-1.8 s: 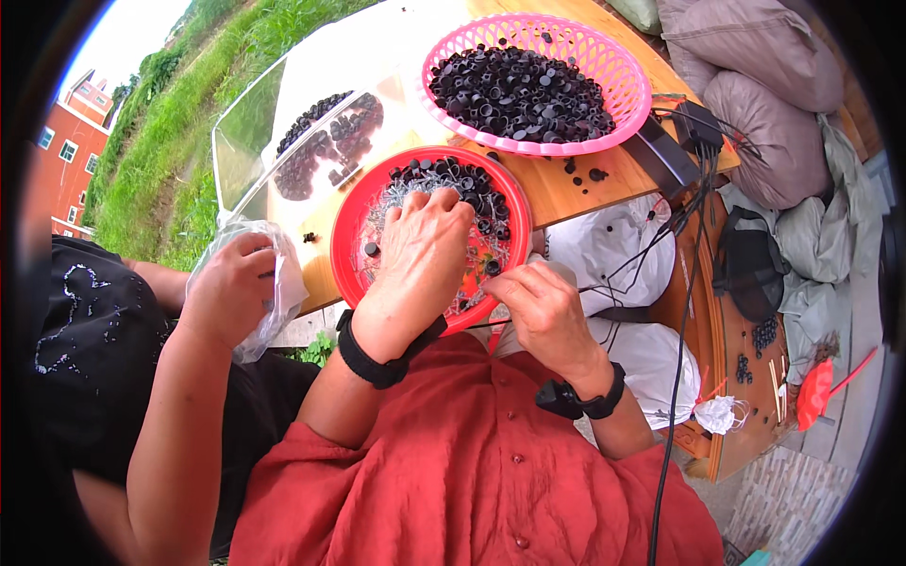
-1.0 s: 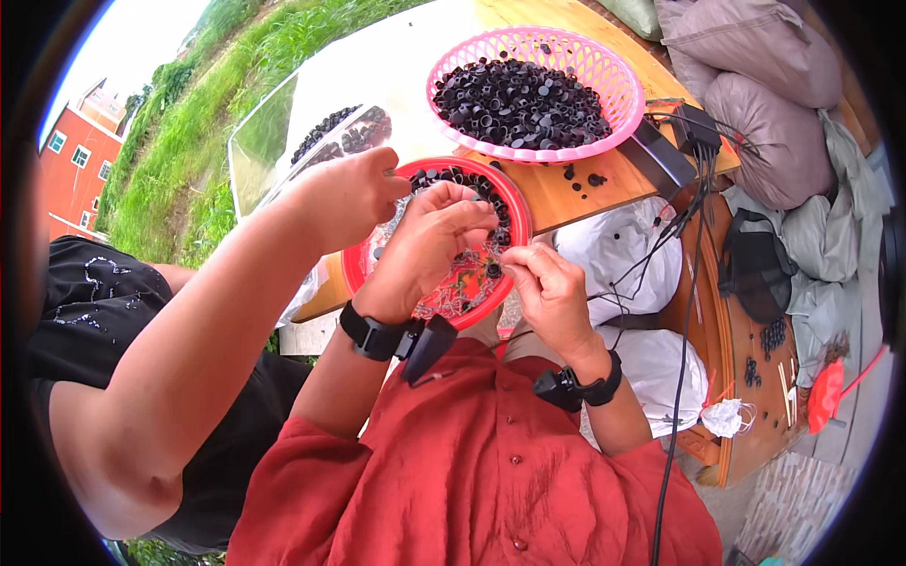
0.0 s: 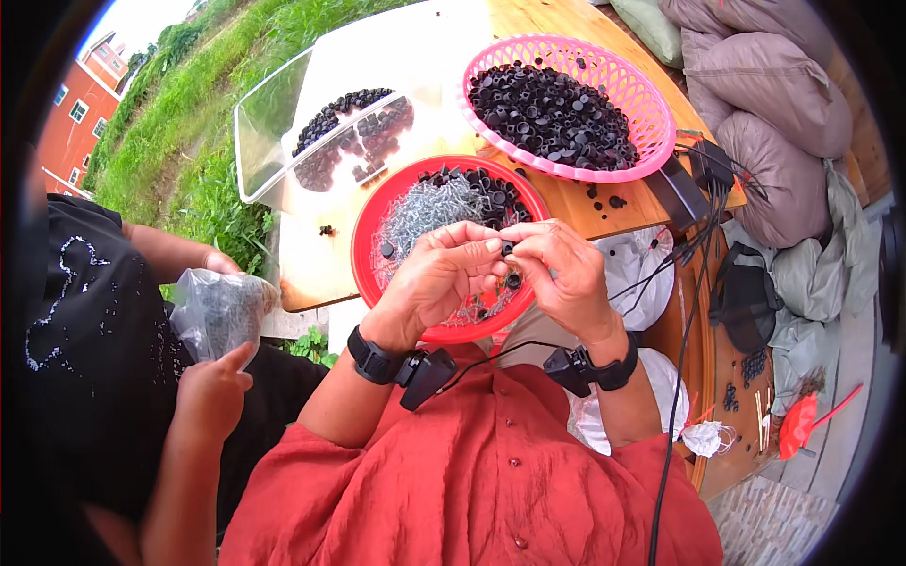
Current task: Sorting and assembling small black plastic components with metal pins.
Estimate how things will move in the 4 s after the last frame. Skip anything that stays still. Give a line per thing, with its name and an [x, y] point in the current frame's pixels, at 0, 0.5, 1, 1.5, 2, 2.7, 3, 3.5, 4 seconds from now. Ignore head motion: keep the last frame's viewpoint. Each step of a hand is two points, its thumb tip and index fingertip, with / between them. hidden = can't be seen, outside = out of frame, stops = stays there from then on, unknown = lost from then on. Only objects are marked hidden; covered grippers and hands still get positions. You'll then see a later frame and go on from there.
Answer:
black plastic wheel cap: [507, 249] [498, 239] [496, 243] [493, 257] [490, 259] [482, 273] [471, 274] stops
black plastic wheel cap: [386, 249] [386, 249] [386, 249] [386, 249] [386, 249] [386, 249] [386, 249] [401, 249] [420, 250]
thin metal pin: hidden [516, 231] [507, 244] hidden hidden hidden hidden hidden [460, 273]
left hand: [489, 238]/[495, 238] [478, 236]/[490, 225] [499, 253]/[487, 207] [499, 271]/[486, 224] [491, 276]/[475, 232] [413, 266]/[399, 241] [401, 265]/[395, 245] [395, 266]/[398, 261] [419, 259]/[424, 239]
right hand: [516, 255]/[524, 250] [525, 232]/[525, 225] [513, 240]/[512, 232] [505, 256]/[500, 250] [499, 268]/[497, 255] [488, 277]/[491, 261] [479, 283]/[480, 258] [480, 274]/[475, 256] [477, 272]/[474, 254]

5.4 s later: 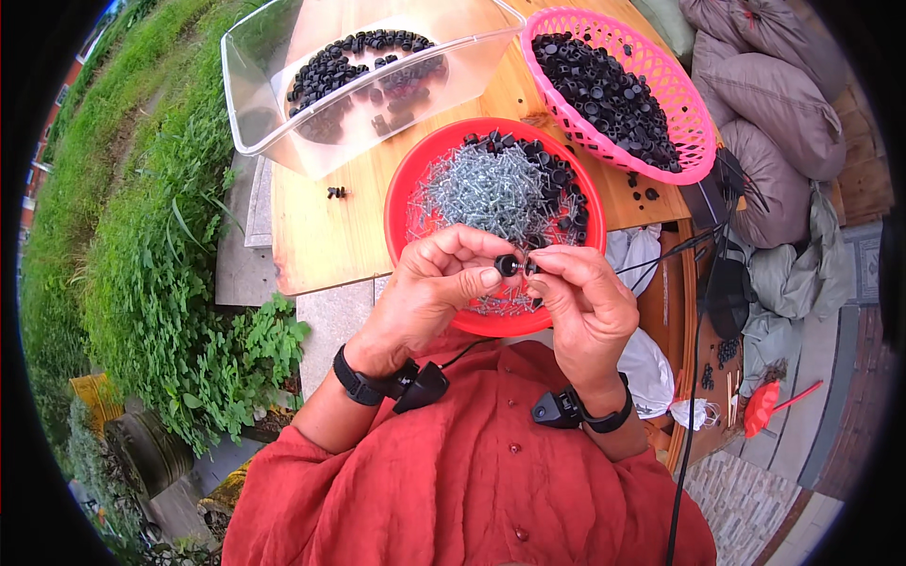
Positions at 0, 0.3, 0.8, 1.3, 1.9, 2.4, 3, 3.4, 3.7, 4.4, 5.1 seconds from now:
black plastic wheel cap: [531, 266] [521, 269] [514, 271] [509, 285] [504, 286] [506, 286] [529, 284] [546, 282] [555, 292] [291, 85] hidden
black plastic wheel cap: [505, 265] [505, 267] [504, 270] [499, 284] [494, 287] [497, 288] [526, 283] [547, 279] [554, 295] [286, 87] hidden
left hand: [494, 276]/[506, 247] [492, 276]/[502, 246] [497, 282]/[502, 244] [483, 284]/[494, 249] [486, 291]/[503, 274] [490, 292]/[502, 272] [518, 304]/[539, 267] [563, 319]/[544, 258] [559, 323]/[550, 271] [295, 96]/[282, 79] [484, 253]/[516, 178]
right hand: [535, 276]/[538, 258] [529, 275]/[533, 260] [520, 280]/[525, 263] [516, 290]/[519, 273] [507, 289]/[512, 267] [503, 290]/[509, 256] [539, 289]/[530, 250] [547, 289]/[567, 255] [547, 297]/[572, 270] [565, 247]/[572, 228] [558, 212]/[564, 184]

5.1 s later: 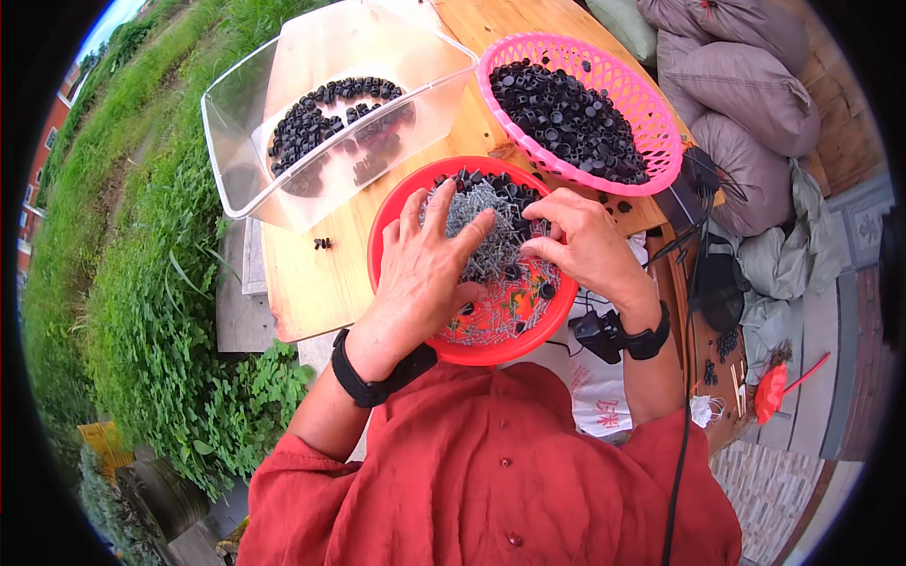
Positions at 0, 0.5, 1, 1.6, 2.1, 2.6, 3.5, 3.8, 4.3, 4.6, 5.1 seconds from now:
black plastic wheel cap: hidden hidden hidden hidden hidden [490, 284] [489, 296] [448, 278] [443, 277] [448, 282] [463, 273]
thin metal pin: hidden hidden hidden hidden hidden hidden hidden hidden hidden [490, 239] [515, 258]
left hand: [465, 286]/[487, 213] [430, 253]/[425, 211] [448, 260]/[459, 213] [436, 249]/[447, 220] [449, 227]/[461, 205] [469, 322]/[498, 299] [482, 296]/[490, 291] [447, 273]/[451, 258] [439, 281]/[444, 261] [449, 288]/[454, 268] [464, 276]/[470, 256]
right hand: [532, 239]/[534, 212] [507, 227]/[505, 180] [508, 247]/[500, 225] [500, 268]/[489, 236] [532, 207]/[519, 179] [536, 278]/[538, 265] [501, 305]/[486, 283] [517, 294]/[514, 267] [471, 246]/[471, 240] [495, 248]/[500, 241] [512, 251]/[516, 259]

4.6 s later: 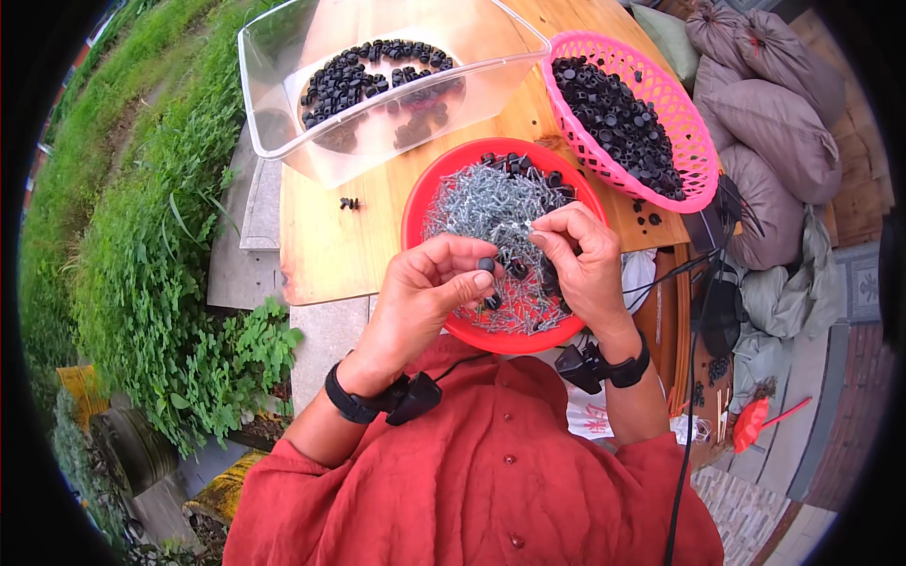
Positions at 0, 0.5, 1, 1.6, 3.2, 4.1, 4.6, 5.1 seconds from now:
black plastic wheel cap: [486, 265] [503, 258] [515, 265] [518, 276] [518, 288] [580, 284] [571, 284] [550, 287]
thin metal pin: [529, 228] [553, 251] [540, 270] [530, 279] [530, 287] [577, 275] [569, 274] [542, 283]
black plastic wheel cap: [491, 301] [491, 301] [491, 301] [491, 301] [491, 301] [491, 301] [495, 292] [504, 248]
left hand: [487, 272]/[493, 251] [504, 260]/[511, 242] [504, 266]/[520, 254] [501, 275]/[517, 267] [504, 282]/[518, 283] [478, 301]/[488, 285] [480, 293]/[487, 286] [486, 244]/[505, 228]
right hand: [533, 237]/[540, 231] [553, 244]/[554, 252] [555, 274]/[558, 261] [542, 281]/[548, 282] [542, 305]/[547, 275] [577, 293]/[580, 273] [574, 291]/[575, 270] [551, 295]/[552, 277]

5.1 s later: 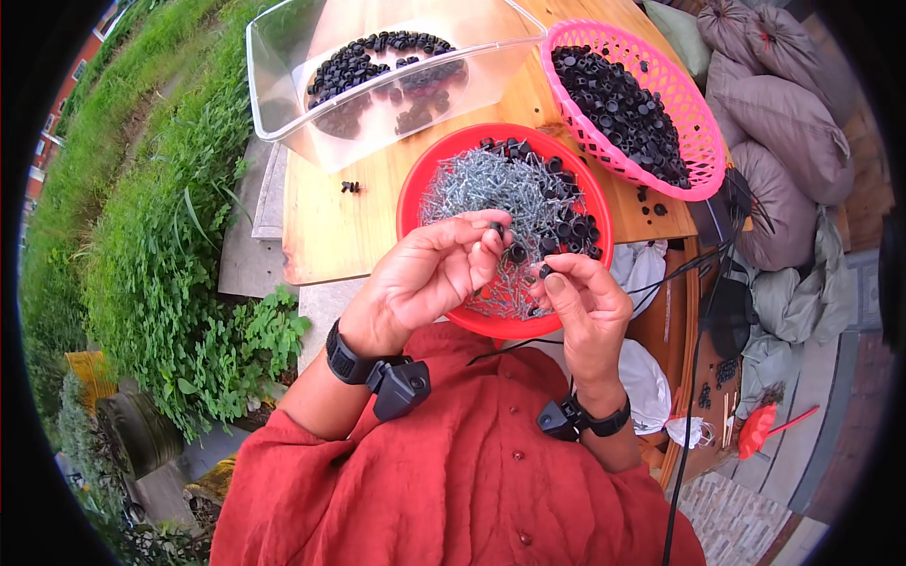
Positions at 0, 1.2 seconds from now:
black plastic wheel cap: [545, 272] [517, 275]
black plastic wheel cap: [495, 229] [504, 275]
left hand: [478, 225]/[499, 211] [496, 289]/[502, 252]
right hand: [546, 280]/[547, 261] [521, 285]/[524, 269]

